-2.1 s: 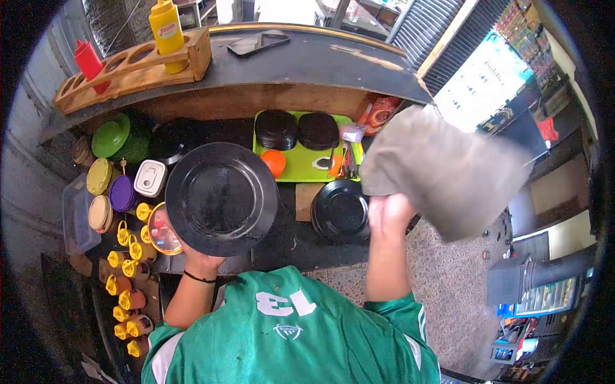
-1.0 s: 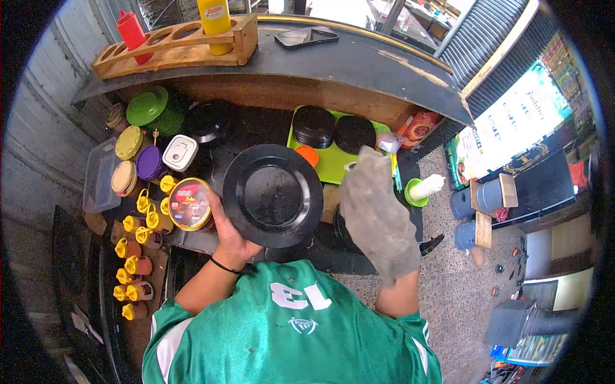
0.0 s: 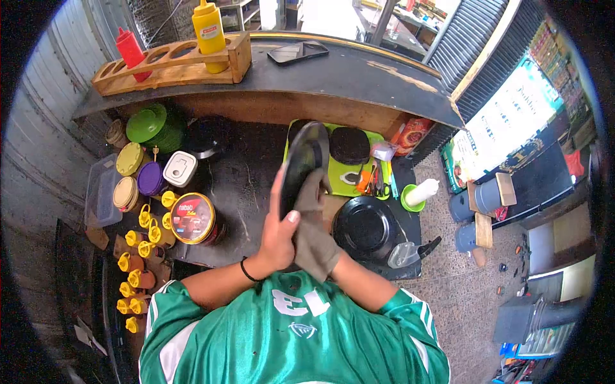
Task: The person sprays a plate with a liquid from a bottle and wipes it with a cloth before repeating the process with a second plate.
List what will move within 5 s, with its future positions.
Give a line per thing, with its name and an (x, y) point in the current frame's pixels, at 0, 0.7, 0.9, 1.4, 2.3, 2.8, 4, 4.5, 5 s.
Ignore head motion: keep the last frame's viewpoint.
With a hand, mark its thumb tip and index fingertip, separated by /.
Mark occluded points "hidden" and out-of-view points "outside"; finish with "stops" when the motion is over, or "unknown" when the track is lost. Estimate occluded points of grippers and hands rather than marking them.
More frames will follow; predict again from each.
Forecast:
round black plate: (304, 165) (286, 127) (280, 125) (315, 140) (289, 111) (238, 115) (295, 167) (301, 167) (301, 155)
gray-brown cloth: (313, 228) (284, 207) (277, 214) (301, 203) (306, 222) (362, 183) (345, 160) (307, 168) (323, 144)
left hand: (295, 212)/(286, 171) (300, 199)/(258, 137) (273, 200)/(260, 145) (295, 203)/(285, 167) (229, 174)/(223, 141) (191, 167)/(191, 140) (307, 211)/(302, 178) (281, 181)/(282, 166) (298, 192)/(286, 170)
right hand: (286, 220)/(299, 179) (265, 230)/(260, 150) (258, 245)/(253, 167) (275, 147)/(323, 74) (300, 193)/(304, 166) (376, 178)/(361, 163) (282, 165)/(316, 95) (317, 116)/(334, 89) (299, 177)/(314, 146)

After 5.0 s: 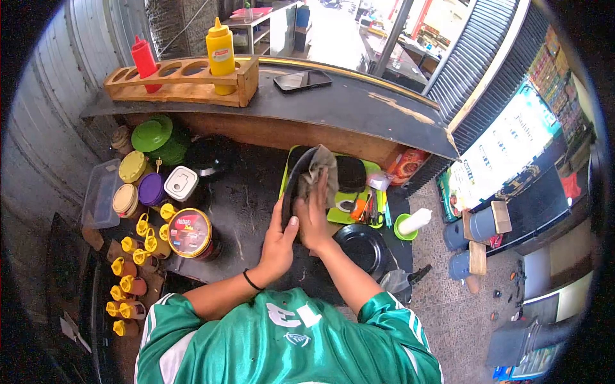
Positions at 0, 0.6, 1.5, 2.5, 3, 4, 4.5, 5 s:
round black plate: (299, 182) (320, 195) (296, 176) (292, 166) (301, 208) (255, 198) (232, 202) (296, 180)
gray-brown cloth: (320, 173) (300, 173) (281, 215) (384, 171) (312, 171) (304, 157) (288, 207) (346, 220)
left hand: (294, 217)/(284, 195) (287, 217)/(284, 196) (248, 185)/(275, 183) (235, 171)/(256, 158) (293, 174)/(304, 185) (304, 201)/(306, 197) (273, 187)/(278, 182) (268, 170)/(261, 177)
right hand: (295, 203)/(312, 175) (284, 202)/(286, 173) (282, 246)/(285, 229) (357, 193)/(355, 168) (296, 199)/(286, 189) (299, 164)/(291, 143) (285, 224)/(278, 204) (351, 218)/(338, 220)

